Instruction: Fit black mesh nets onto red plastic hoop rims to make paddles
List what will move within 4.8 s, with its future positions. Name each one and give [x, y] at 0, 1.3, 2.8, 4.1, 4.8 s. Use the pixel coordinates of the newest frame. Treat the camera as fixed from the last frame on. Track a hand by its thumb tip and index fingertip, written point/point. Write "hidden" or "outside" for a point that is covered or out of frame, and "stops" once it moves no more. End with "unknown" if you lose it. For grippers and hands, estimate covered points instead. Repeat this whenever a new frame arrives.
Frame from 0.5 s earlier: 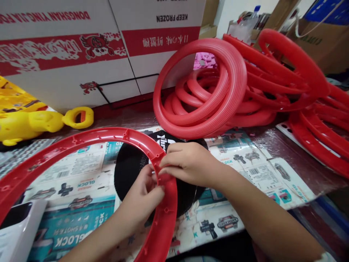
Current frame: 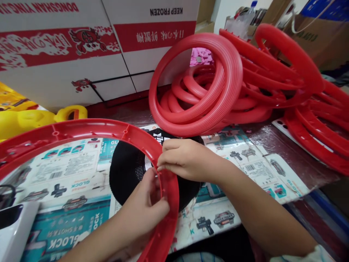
red plastic hoop rim: [120, 131] [119, 138] [118, 134] [115, 136] [117, 139]
left hand: [169, 199]/[168, 173] [165, 178]/[165, 169] [172, 207]/[165, 163] [163, 205]/[161, 164] [162, 193]/[164, 166]
right hand: [162, 163]/[159, 169] [155, 174]/[154, 181] [156, 176]/[158, 175] [157, 174]/[161, 178] [157, 174]/[161, 179]

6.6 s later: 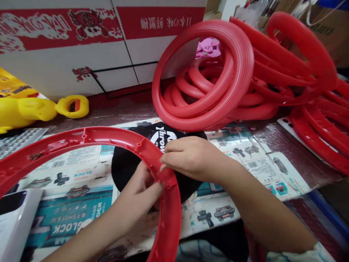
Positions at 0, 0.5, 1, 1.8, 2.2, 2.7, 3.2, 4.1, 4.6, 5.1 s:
red plastic hoop rim: [124, 138] [125, 139] [125, 141] [125, 143] [127, 142] [127, 144] [129, 144] [127, 146] [132, 146] [133, 147]
left hand: [170, 174]/[163, 163] [172, 190]/[174, 171] [172, 180]/[161, 159] [171, 197]/[167, 169] [177, 197]/[172, 170] [171, 184]/[168, 173] [177, 194]/[179, 177] [173, 185]/[173, 173] [184, 199]/[184, 186] [174, 180]/[173, 170]
right hand: [162, 162]/[165, 163] [163, 164]/[161, 171] [160, 167]/[161, 172] [163, 167]/[163, 175] [165, 166]/[166, 174] [168, 159]/[169, 164] [159, 164]/[161, 170] [165, 165]/[163, 169] [165, 166]/[165, 176] [161, 168]/[162, 176]

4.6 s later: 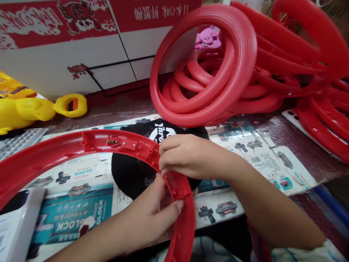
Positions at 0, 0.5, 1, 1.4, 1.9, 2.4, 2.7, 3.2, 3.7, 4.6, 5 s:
red plastic hoop rim: [130, 143] [130, 144] [129, 147] [128, 149] [122, 141] [127, 145] [126, 146] [127, 148] [124, 145] [119, 147] [119, 141]
left hand: [184, 196]/[185, 183] [173, 177]/[173, 167] [174, 179]/[176, 169] [171, 177]/[166, 171] [185, 191]/[181, 182] [174, 172]/[169, 162] [175, 173]/[164, 160] [181, 189]/[175, 171] [170, 172]/[168, 167] [171, 173]/[167, 170] [173, 171]/[171, 172]
right hand: [164, 163]/[164, 173] [160, 165]/[161, 173] [162, 167]/[162, 173] [157, 165]/[168, 165] [159, 158]/[160, 164] [162, 163]/[161, 166] [160, 159]/[167, 163] [157, 160]/[141, 168] [158, 155]/[137, 156] [156, 162]/[142, 164] [157, 170]/[136, 169]

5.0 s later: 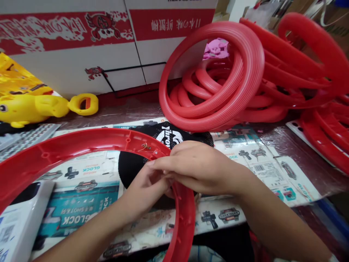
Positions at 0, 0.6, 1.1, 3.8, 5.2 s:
red plastic hoop rim: [132, 141] [134, 142] [124, 135] [140, 101] [135, 104]
left hand: [180, 174]/[177, 175] [176, 177]/[175, 162] [168, 165]/[164, 152] [116, 199]/[130, 183] [186, 203]/[170, 193]
right hand: [167, 171]/[146, 169] [171, 157]/[155, 152] [172, 162]/[148, 132] [192, 108]/[191, 120] [185, 114]/[187, 121]

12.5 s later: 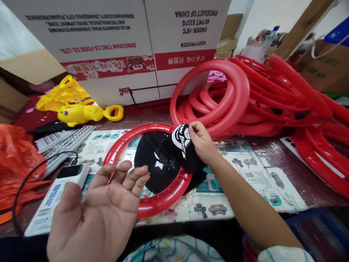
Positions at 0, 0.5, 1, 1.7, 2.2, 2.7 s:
red plastic hoop rim: [145, 130] [145, 130] [145, 130] [138, 118] [157, 142] [148, 139]
black mesh net with white logo: [181, 148] [183, 149] [183, 151] [194, 168] [186, 146] [172, 160]
left hand: [74, 172]/[109, 168] [178, 231]/[165, 214] unknown
right hand: [187, 125]/[189, 130] [187, 127]/[188, 133] [191, 127]/[193, 140] [189, 152]/[193, 148] [184, 143]/[180, 128] [167, 147]/[170, 135]

